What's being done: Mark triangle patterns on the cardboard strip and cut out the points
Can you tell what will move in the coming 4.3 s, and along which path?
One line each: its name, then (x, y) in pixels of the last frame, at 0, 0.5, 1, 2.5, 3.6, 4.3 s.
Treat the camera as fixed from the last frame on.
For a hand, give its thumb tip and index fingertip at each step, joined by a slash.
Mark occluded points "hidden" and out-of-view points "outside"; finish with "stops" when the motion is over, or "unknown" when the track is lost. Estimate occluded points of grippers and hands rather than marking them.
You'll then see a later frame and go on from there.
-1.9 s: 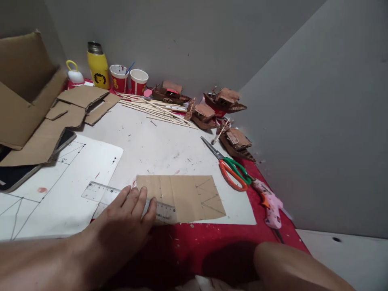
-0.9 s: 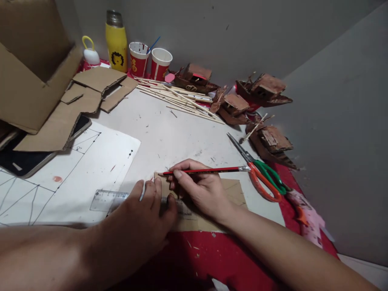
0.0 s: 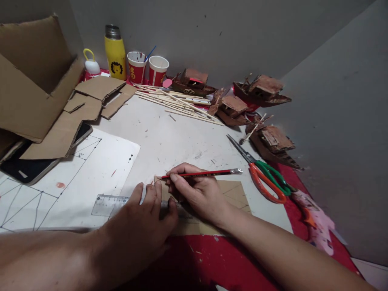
clear plastic ruler: (141, 209) (141, 209) (142, 209) (155, 195) (180, 219) (195, 197)
red pencil: (200, 174) (199, 174) (241, 195) (250, 248) (232, 170) (237, 175)
marked cardboard strip: (201, 213) (201, 213) (201, 213) (185, 229) (181, 222) (181, 222)
left hand: (168, 236)/(172, 200) (167, 236)/(172, 201) (157, 226)/(168, 205) (142, 205)/(149, 205) (187, 176)/(169, 151) (174, 171)/(174, 150)
right hand: (172, 174)/(169, 181) (170, 175)/(166, 179) (212, 191)/(201, 173) (223, 237)/(226, 200) (219, 157)/(206, 149) (220, 158)/(208, 150)

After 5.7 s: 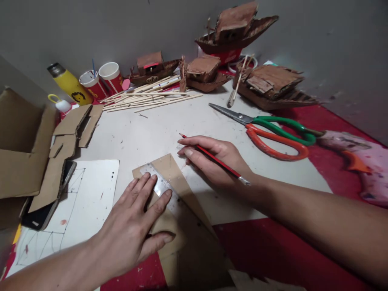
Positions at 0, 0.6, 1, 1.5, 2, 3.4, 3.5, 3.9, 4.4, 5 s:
red pencil: (213, 158) (217, 159) (213, 159) (215, 161) (214, 161) (217, 161) (221, 160) (223, 164) (226, 152) (185, 156)
left hand: (166, 231)/(171, 194) (167, 233)/(172, 192) (170, 239)/(173, 191) (170, 240)/(171, 192) (169, 239)/(171, 193) (169, 242)/(172, 192) (169, 243)/(173, 192) (170, 245)/(172, 193) (166, 238)/(172, 193) (164, 241)/(172, 194)
right hand: (184, 151)/(176, 145) (188, 151)/(178, 146) (187, 151)/(177, 145) (186, 152)/(176, 146) (186, 152)/(176, 146) (188, 150)/(175, 143) (187, 149)/(175, 142) (183, 157)/(170, 158) (169, 161)/(168, 162) (157, 162)/(159, 167)

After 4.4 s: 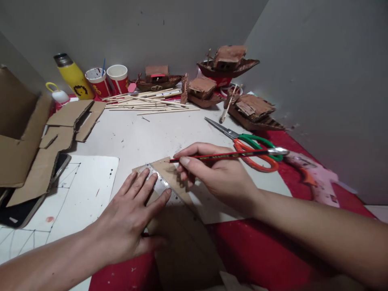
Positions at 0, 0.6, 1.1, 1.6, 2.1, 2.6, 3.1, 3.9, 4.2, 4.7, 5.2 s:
red pencil: (227, 156) (187, 159) (189, 157) (199, 150) (190, 159) (186, 160) (189, 159) (194, 161) (196, 161) (212, 148) (193, 158)
left hand: (160, 237)/(170, 193) (158, 241)/(170, 194) (158, 241)/(171, 194) (158, 237)/(169, 193) (157, 239)/(169, 192) (157, 239)/(171, 193) (158, 237)/(170, 193) (157, 240)/(171, 194) (168, 244)/(172, 193) unknown
right hand: (176, 160)/(174, 161) (160, 162)/(161, 167) (160, 160)/(161, 164) (166, 152)/(168, 157) (164, 163)/(161, 167) (161, 163)/(160, 167) (164, 164)/(166, 171) (175, 176)/(178, 181) (177, 178)/(179, 184) (176, 162)/(173, 162) (164, 164)/(162, 166)

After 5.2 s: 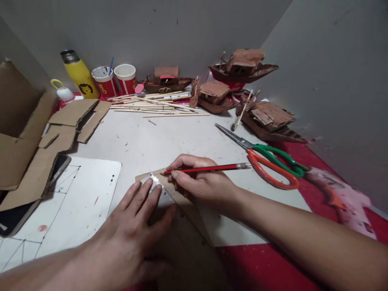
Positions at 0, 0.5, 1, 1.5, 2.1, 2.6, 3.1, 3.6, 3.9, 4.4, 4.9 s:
clear plastic ruler: (173, 208) (174, 208) (174, 207) (174, 207) (175, 208) (175, 208) (166, 216) (164, 218) (162, 215) (161, 210) (140, 148)
red pencil: (205, 169) (198, 169) (198, 170) (204, 170) (208, 169) (211, 170) (306, 249) (243, 266) (246, 267) (237, 248) (282, 219)
left hand: (165, 258)/(176, 211) (160, 257)/(176, 208) (170, 264)/(177, 206) (162, 258)/(177, 207) (163, 262)/(176, 207) (163, 259)/(177, 206) (160, 244)/(165, 208) (146, 216)/(146, 197) (143, 214)/(140, 197) (139, 217)/(133, 207) (128, 169)/(125, 172)
right hand: (172, 173)/(169, 176) (168, 173)/(165, 176) (170, 175)/(166, 179) (175, 180)/(174, 186) (184, 188)/(185, 194) (188, 191)/(188, 199) (215, 211)/(201, 217) (235, 264)/(214, 243) (224, 247)/(208, 230) (220, 234)/(201, 217) (228, 184)/(222, 167)

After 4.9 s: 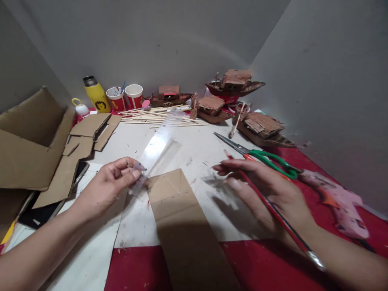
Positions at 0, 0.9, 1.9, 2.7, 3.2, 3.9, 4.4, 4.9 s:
clear plastic ruler: (153, 154) (157, 178) stops
red pencil: (270, 207) (231, 206) (213, 214) stops
left hand: (144, 170)/(141, 173) (159, 194)/(155, 177) (159, 196)/(163, 170) unknown
right hand: (227, 182)/(221, 168) (202, 187)/(195, 182) (194, 208)/(186, 188) stops

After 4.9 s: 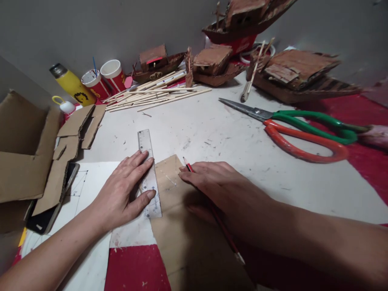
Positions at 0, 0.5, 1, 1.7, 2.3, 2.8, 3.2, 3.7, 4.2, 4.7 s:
red pencil: (213, 210) (214, 209) (279, 192) (196, 160) (193, 162) (193, 162) (193, 162) (192, 167) (191, 171) (196, 159)
right hand: (190, 203)/(179, 183) (190, 201)/(180, 184) (188, 178)/(170, 168) (159, 163)/(163, 167) (160, 166)/(160, 170) (158, 169)/(161, 174) (158, 171)/(162, 176) (159, 181)/(163, 185) (161, 190)/(163, 197) (164, 170)/(168, 171)

